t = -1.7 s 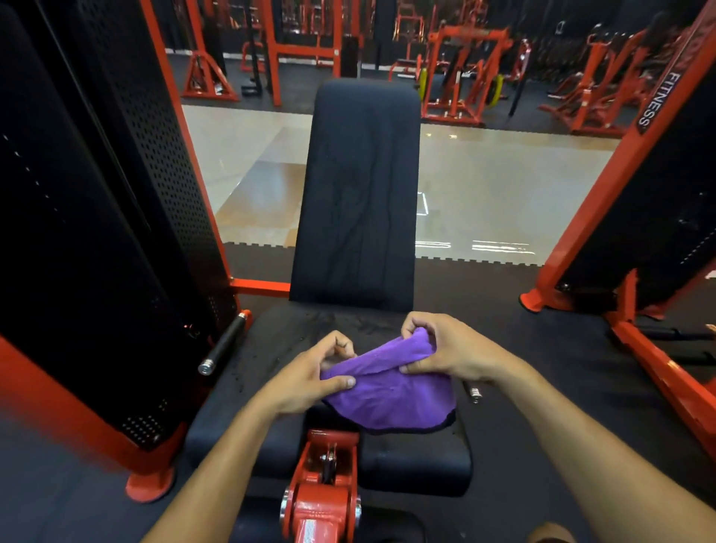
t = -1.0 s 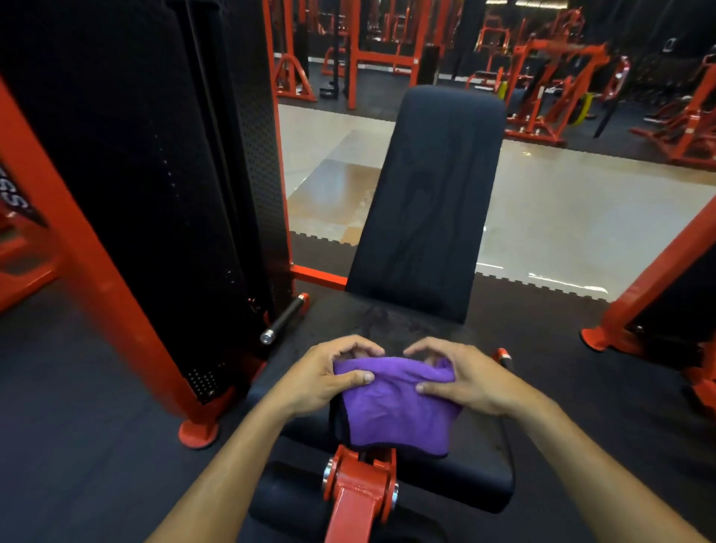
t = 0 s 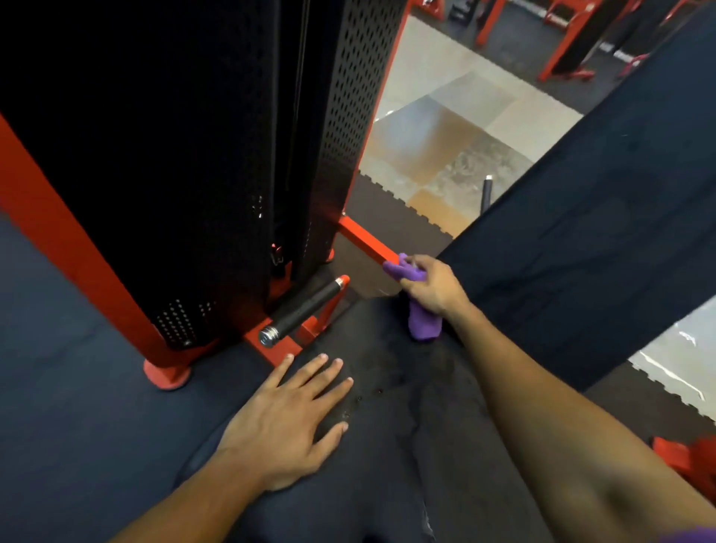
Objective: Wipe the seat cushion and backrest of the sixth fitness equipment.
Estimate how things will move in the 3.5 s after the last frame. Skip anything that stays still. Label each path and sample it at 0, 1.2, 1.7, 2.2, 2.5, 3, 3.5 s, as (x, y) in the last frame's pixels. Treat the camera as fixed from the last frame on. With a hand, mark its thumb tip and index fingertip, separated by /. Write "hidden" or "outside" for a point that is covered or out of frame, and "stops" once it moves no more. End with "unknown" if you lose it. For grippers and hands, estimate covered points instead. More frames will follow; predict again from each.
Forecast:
purple microfiber cloth: (418, 302) (368, 304) (427, 321) (349, 311) (350, 319) (345, 317) (305, 336)
left hand: (343, 424)/(346, 379) (338, 420)/(342, 380) (338, 442)/(342, 383) (303, 468)/(318, 426) stops
right hand: (408, 285)/(412, 282) (350, 271)/(354, 285) (440, 269)/(430, 289) (326, 302)/(335, 306) (322, 309)/(340, 310) (324, 306)/(341, 305) (300, 330)/(319, 332)

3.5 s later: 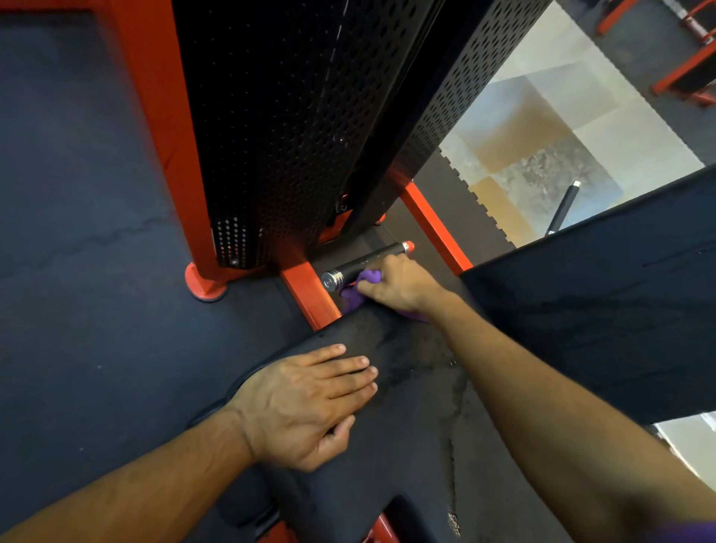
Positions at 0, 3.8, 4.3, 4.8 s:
purple microfiber cloth: (369, 291) (229, 362) outside outside
left hand: (347, 415)/(370, 383) (341, 286)/(365, 264) (409, 382)/(439, 347) outside
right hand: (365, 283)/(384, 291) (191, 389)/(220, 381) outside outside

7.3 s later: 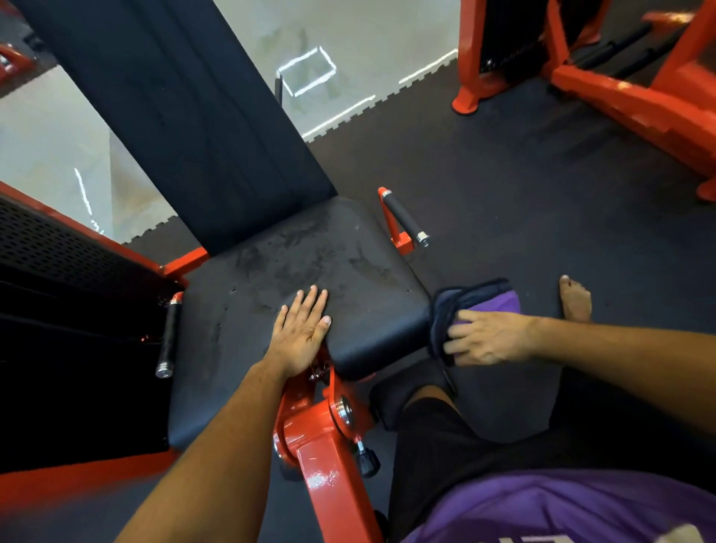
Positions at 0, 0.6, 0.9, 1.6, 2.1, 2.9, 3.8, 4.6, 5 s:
purple microfiber cloth: (474, 313) (380, 350) (282, 337) (310, 330) (317, 337) (299, 361) (267, 387) hidden hidden
left hand: (324, 317)/(322, 292) (221, 396)/(208, 371) (224, 360)/(215, 342) (219, 363)/(212, 345) (218, 363)/(210, 344) (218, 366)/(213, 346) (254, 481)/(219, 461) unknown
right hand: (477, 360)/(466, 363) (390, 366)/(375, 366) (282, 368)/(267, 363) (295, 352)/(289, 352) (289, 350)/(289, 348) (270, 341)/(280, 337) (246, 397)/(230, 377) unknown

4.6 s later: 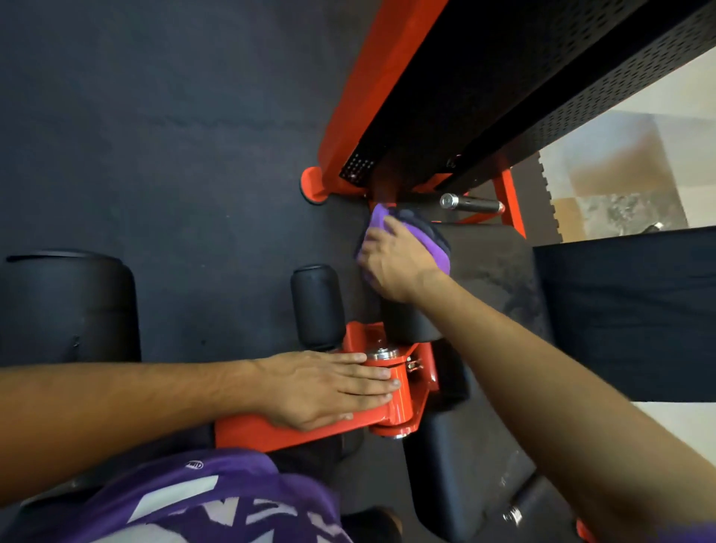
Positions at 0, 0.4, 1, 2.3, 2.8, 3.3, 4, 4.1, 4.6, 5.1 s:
purple microfiber cloth: hidden hidden hidden (485, 502) (476, 500) (489, 515) (484, 494) (477, 452) (497, 510) (513, 497)

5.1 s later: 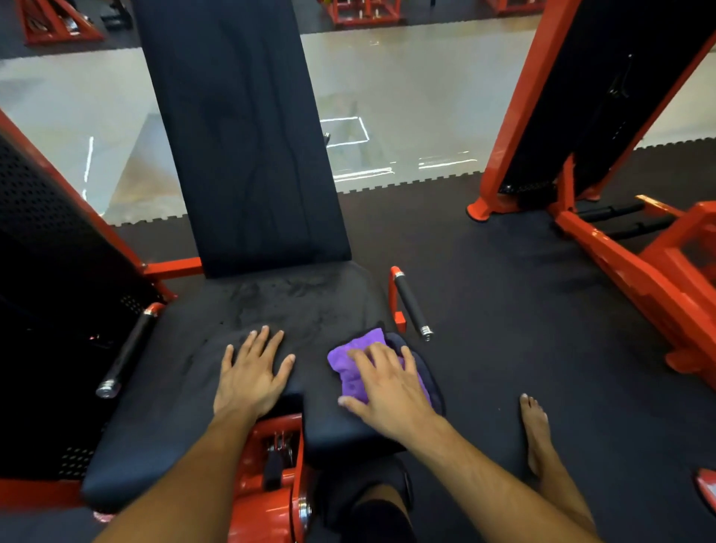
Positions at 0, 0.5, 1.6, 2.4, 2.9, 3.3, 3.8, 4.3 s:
purple microfiber cloth: (380, 368) (399, 355) (422, 357) (339, 272) (354, 300) (357, 291) (351, 296) (315, 291)
left hand: (288, 356)/(276, 331) (349, 369)/(350, 302) (314, 325)/(297, 302) (302, 328)/(292, 307) (303, 328)/(292, 306) (302, 328)/(291, 306) (298, 327)/(285, 307) (255, 342)/(245, 318)
right hand: (346, 401)/(354, 359) (431, 356)/(414, 337) (415, 318)/(414, 330) (335, 266)/(336, 260) (341, 305)/(341, 291) (344, 291)/(342, 279) (346, 293)/(342, 283) (291, 301)/(296, 284)

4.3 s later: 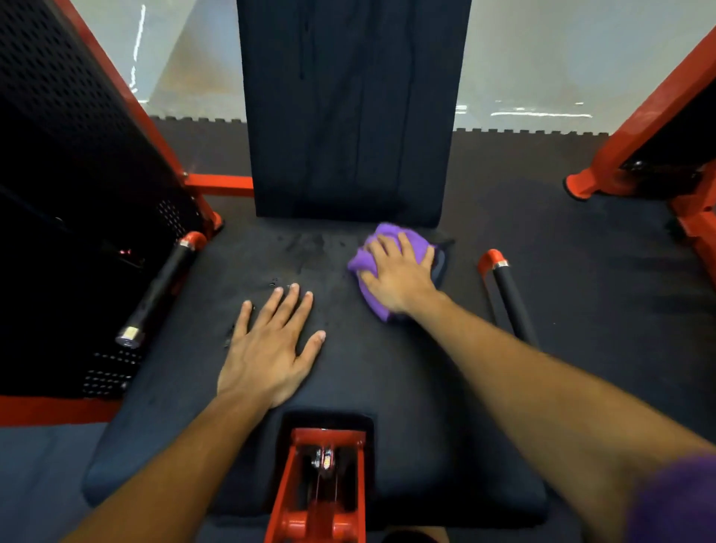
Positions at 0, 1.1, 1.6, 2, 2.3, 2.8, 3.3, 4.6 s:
purple microfiber cloth: (396, 266) (377, 254) (343, 325) (321, 233) (325, 331) (309, 253) (278, 374) (238, 268)
left hand: (318, 331)/(305, 288) (316, 332)/(304, 289) (261, 359)/(243, 312) (262, 358)/(245, 314) (262, 357)/(245, 312) (261, 359)/(245, 313) (207, 401)/(192, 351) (196, 421)/(203, 391)
right hand: (364, 274)/(372, 250) (353, 256)/(359, 237) (304, 340)/(303, 292) (289, 237)/(294, 216) (288, 349)/(287, 306) (278, 260)/(280, 230) (235, 401)/(236, 340) (206, 274)/(201, 251)

